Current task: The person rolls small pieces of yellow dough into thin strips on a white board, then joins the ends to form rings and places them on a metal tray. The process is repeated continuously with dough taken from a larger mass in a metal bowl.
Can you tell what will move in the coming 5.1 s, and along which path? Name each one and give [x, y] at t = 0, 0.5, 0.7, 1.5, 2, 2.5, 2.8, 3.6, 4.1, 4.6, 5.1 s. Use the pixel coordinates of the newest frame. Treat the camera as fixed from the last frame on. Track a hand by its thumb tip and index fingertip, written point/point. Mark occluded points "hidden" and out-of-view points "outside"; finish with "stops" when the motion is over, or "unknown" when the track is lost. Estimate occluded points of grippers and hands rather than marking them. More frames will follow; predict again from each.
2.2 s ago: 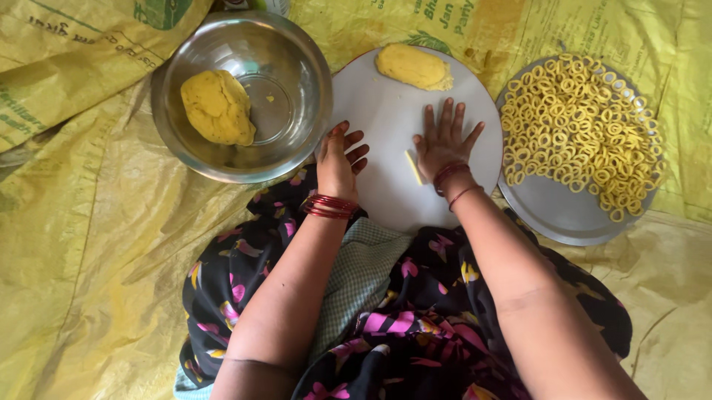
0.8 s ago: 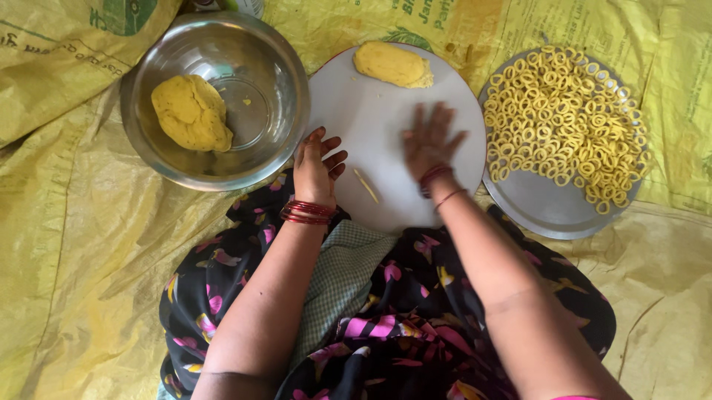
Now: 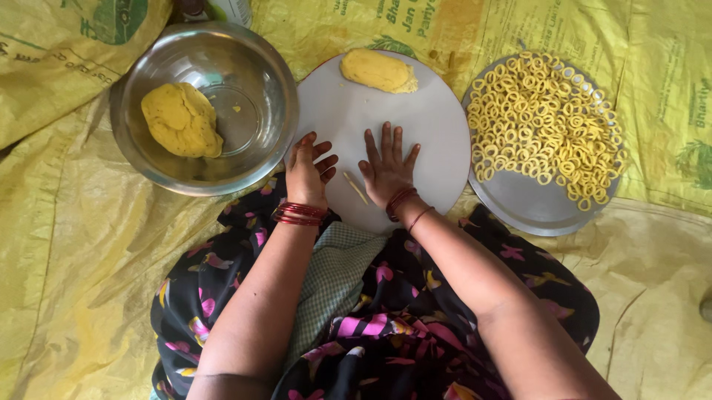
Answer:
thin yellow dough strip: [439, 157] [436, 159] [436, 159] [390, 191] [379, 193] [392, 192] [389, 193] [382, 192] [386, 189] [387, 188] [396, 174]
left hand: [304, 141]/[315, 136] [304, 144]/[316, 139] [311, 146]/[324, 143] [378, 183]/[385, 176] [371, 181]/[375, 175] [384, 194]/[388, 193] [385, 196]/[387, 197] [380, 189]/[386, 190] [378, 186]/[385, 188] [379, 189]/[380, 187] [370, 176]/[379, 178]
right hand: [364, 164]/[371, 134] [466, 138]/[486, 116] [449, 153]/[462, 142] [407, 191]/[396, 193] [404, 202]/[396, 196] [409, 191]/[405, 183] [405, 198]/[401, 181] [418, 187]/[415, 169] [401, 198]/[391, 191] [400, 197]/[395, 188] [411, 183]/[408, 175]

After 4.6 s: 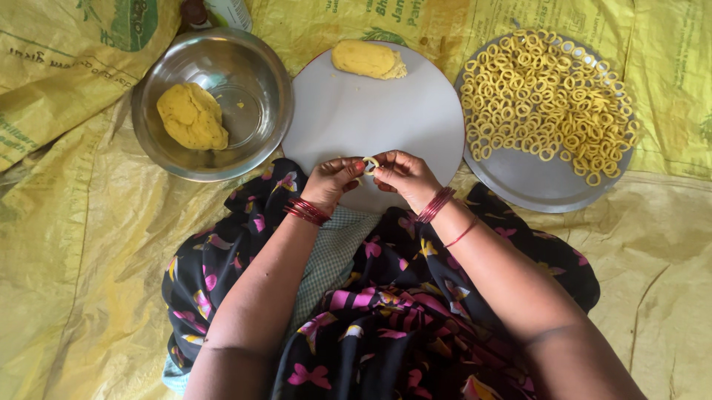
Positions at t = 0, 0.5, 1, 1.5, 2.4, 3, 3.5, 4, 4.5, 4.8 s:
thin yellow dough strip: [369, 166] [377, 150] [509, 138] [493, 148] hidden hidden hidden hidden hidden hidden
left hand: [358, 164]/[361, 163] [348, 152]/[360, 155] [342, 149]/[346, 150] [339, 153]/[345, 151] [328, 149]/[329, 142] [337, 163]/[341, 175] [332, 149]/[337, 154] [333, 151]/[340, 153] [349, 168]/[353, 173] [347, 167]/[351, 169]
right hand: [376, 171]/[372, 163] [388, 157]/[385, 149] [511, 137]/[516, 132] [497, 152]/[498, 145] [487, 127]/[488, 126] [354, 174]/[360, 172] [354, 171]/[354, 171] [363, 169]/[356, 165] [356, 165]/[349, 147] [357, 171]/[338, 150]

